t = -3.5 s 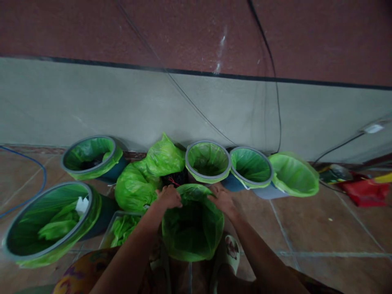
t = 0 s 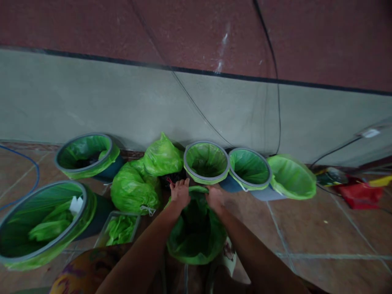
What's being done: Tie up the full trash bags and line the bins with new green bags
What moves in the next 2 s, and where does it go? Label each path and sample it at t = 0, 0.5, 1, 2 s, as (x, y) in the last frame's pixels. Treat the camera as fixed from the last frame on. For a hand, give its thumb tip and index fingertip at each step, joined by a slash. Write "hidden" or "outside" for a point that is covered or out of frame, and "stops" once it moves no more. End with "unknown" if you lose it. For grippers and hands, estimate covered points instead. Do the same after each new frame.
bin with green bag liner: (197, 225) (195, 224) (191, 220) (191, 223)
left hand: (188, 195)/(188, 181) (161, 200)/(167, 207) (171, 201)/(170, 196) (180, 184)/(177, 180)

